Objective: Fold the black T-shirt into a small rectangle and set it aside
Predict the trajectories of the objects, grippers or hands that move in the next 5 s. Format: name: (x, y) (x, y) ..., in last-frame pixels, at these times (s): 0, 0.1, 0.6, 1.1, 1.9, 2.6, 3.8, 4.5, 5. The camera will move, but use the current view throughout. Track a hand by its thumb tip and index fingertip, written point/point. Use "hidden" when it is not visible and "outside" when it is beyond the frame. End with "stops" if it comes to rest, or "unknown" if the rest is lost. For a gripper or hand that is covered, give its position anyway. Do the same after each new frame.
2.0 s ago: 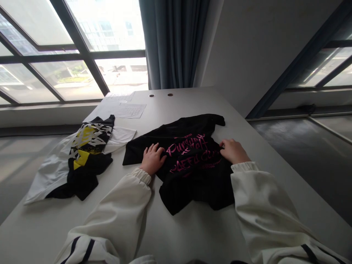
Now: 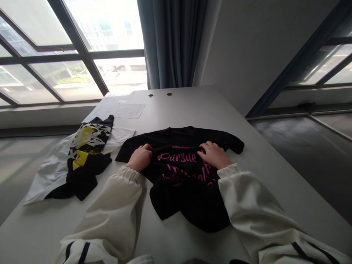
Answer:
left hand: (149, 156)/(151, 160) (151, 153)/(153, 155) (153, 155)/(149, 159) (162, 151)/(164, 144) (171, 141)/(167, 135) (171, 144)/(169, 136) (169, 143)/(166, 135) (176, 147)/(179, 140) (176, 147)/(178, 140)
right hand: (198, 150)/(199, 147) (197, 152)/(200, 151) (195, 149)/(197, 154) (194, 152)/(192, 142) (196, 146)/(195, 137) (203, 143)/(205, 136) (203, 143)/(204, 136) stops

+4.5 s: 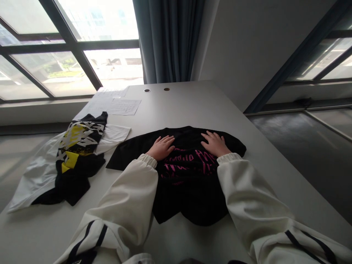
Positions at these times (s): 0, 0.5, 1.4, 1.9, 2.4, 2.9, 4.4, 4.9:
left hand: (174, 146)/(177, 138) (174, 145)/(176, 138) (166, 141)/(164, 133) (167, 142)/(162, 134) unknown
right hand: (201, 141)/(201, 134) (201, 141)/(201, 134) (201, 141)/(201, 134) (201, 142)/(201, 134) (224, 141)/(221, 135) (234, 146)/(235, 144) (275, 145)/(272, 135) (244, 146)/(242, 139)

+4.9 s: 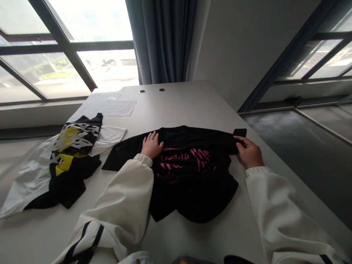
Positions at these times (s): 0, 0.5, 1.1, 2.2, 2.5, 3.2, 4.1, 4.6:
left hand: (163, 142)/(158, 134) (163, 142)/(158, 133) (163, 142)/(158, 134) (132, 157)/(128, 147) (112, 163)/(105, 158) (124, 161)/(124, 152) (146, 165)/(147, 154) (150, 161)/(149, 149)
right hand: (237, 143)/(235, 137) (254, 151)/(255, 140) (249, 146)/(255, 140) (228, 147)/(226, 141) (229, 147)/(226, 141) (229, 147)/(226, 141) (217, 149)/(212, 146) (220, 145)/(221, 146)

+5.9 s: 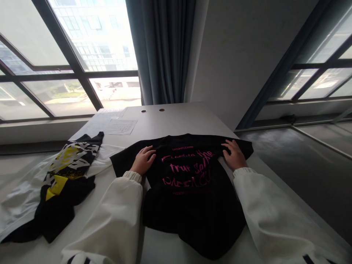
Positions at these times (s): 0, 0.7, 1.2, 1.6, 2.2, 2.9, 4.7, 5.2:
left hand: (155, 154)/(157, 150) (156, 172)/(158, 172) (154, 171)/(153, 175) (159, 166)/(153, 169) (174, 145)/(170, 138) (170, 140)/(168, 135) stops
right hand: (224, 150)/(221, 145) (212, 161)/(208, 161) (210, 165)/(206, 165) (209, 162)/(204, 161) (191, 142)/(192, 136) (198, 143)/(198, 137) (226, 148)/(224, 149) (253, 146)/(255, 146)

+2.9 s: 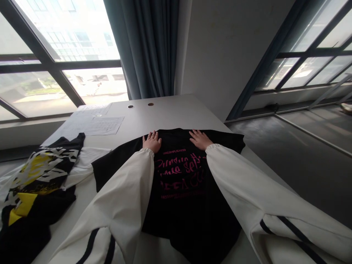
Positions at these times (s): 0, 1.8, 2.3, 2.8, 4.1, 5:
right hand: (190, 139)/(190, 132) (218, 142)/(216, 143) (244, 139)/(246, 138) (246, 141)/(258, 133) (236, 156)/(235, 152) (251, 156)/(249, 154)

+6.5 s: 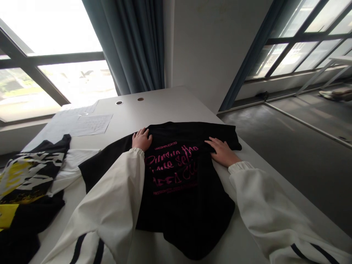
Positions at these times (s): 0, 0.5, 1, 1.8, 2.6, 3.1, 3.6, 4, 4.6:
black T-shirt with pink lettering: (172, 166) (173, 166) (173, 166) (170, 165) (170, 173) (173, 188) (175, 191) (175, 190) (173, 185)
left hand: (151, 135)/(150, 129) (149, 135)/(148, 130) (108, 180)/(105, 169) (101, 182)/(97, 174) (131, 207)/(136, 208) (132, 225)/(132, 228) (134, 238)/(134, 235) (138, 205)/(142, 199) (144, 190)/(146, 174)
right hand: (208, 151)/(204, 142) (222, 148)/(212, 142) (222, 143)/(214, 141) (210, 151)/(206, 147) (199, 177)/(198, 180) (209, 189)/(212, 193) (219, 195)/(231, 201) (208, 178)/(212, 179) (151, 173)/(150, 159)

